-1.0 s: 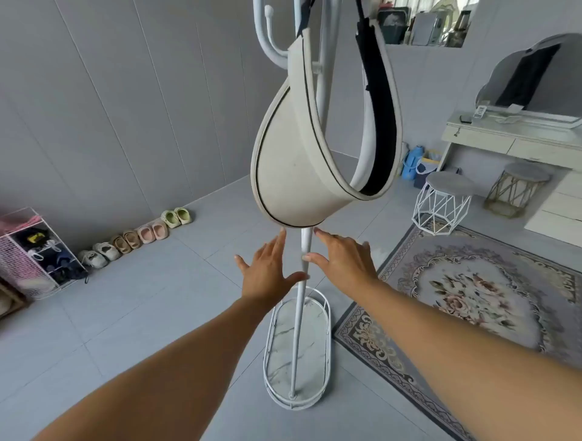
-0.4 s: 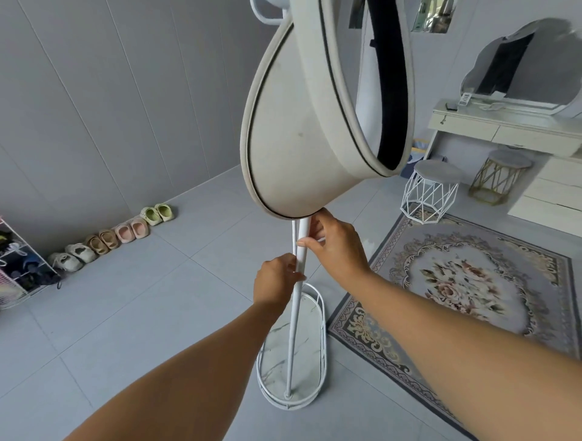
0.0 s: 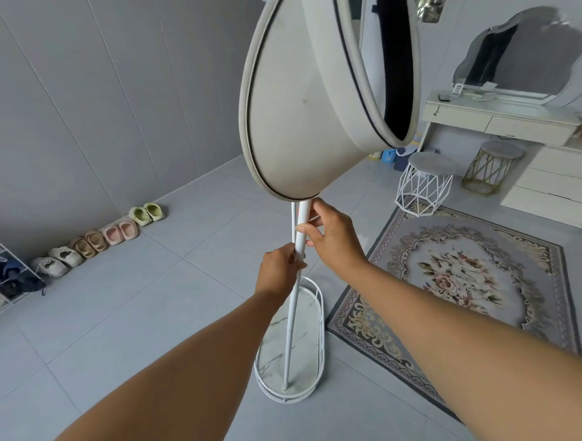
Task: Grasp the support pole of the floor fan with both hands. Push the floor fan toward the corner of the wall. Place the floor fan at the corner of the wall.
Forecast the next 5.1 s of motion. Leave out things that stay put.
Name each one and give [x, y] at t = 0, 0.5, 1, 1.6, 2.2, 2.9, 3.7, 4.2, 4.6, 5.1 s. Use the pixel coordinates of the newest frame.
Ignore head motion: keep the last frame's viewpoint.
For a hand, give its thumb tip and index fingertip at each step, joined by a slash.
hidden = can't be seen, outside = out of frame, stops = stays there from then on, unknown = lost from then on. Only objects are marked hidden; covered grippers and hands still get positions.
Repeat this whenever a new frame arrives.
white coat stand with sun visor: [301, 238] [291, 211] [304, 184] [285, 162] [260, 143] [250, 120] [238, 102] [233, 91] [227, 86] [222, 78]
left hand: [300, 263]/[301, 262] [291, 233]/[291, 231] [307, 204]/[304, 201] [287, 183]/[286, 179] [261, 160]/[262, 156] [250, 135]/[251, 132] [240, 115]/[240, 113] [234, 103]/[235, 101] [228, 97]/[229, 95] [223, 89]/[224, 87]
right hand: [301, 225]/[306, 216] [291, 194]/[297, 188] [305, 167]/[307, 161] [284, 147]/[288, 142] [257, 131]/[259, 127] [247, 109]/[249, 106] [236, 92]/[238, 90] [231, 82]/[234, 80] [224, 77]/[227, 76] [220, 70]/[224, 70]

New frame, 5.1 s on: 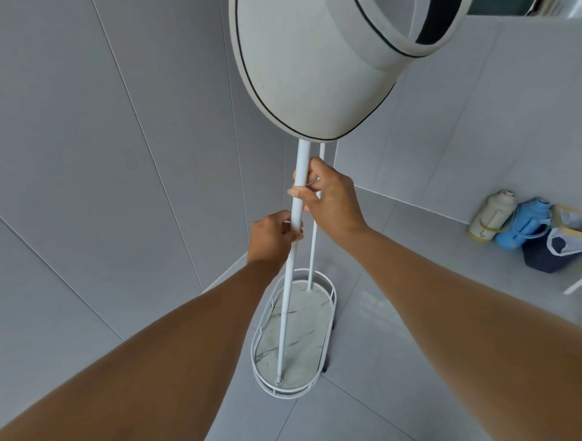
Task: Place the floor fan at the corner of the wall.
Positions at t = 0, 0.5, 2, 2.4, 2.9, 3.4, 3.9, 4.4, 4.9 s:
white coat stand with sun visor: [297, 210] [287, 161] [303, 100] [308, 91] [312, 82] [331, 78] [341, 75] stops
left hand: [292, 234]/[297, 227] [286, 180]/[289, 176] [301, 111]/[303, 110] [306, 103]/[307, 101] [311, 94]/[310, 89] [330, 87]/[330, 87] [338, 85]/[339, 84] [339, 82]/[341, 82] [342, 81]/[342, 81]
right hand: [295, 187]/[305, 181] [285, 138]/[295, 136] [302, 82]/[309, 83] [308, 76]/[313, 77] [312, 70]/[317, 70] [330, 66]/[336, 66] [341, 63]/[345, 63] stops

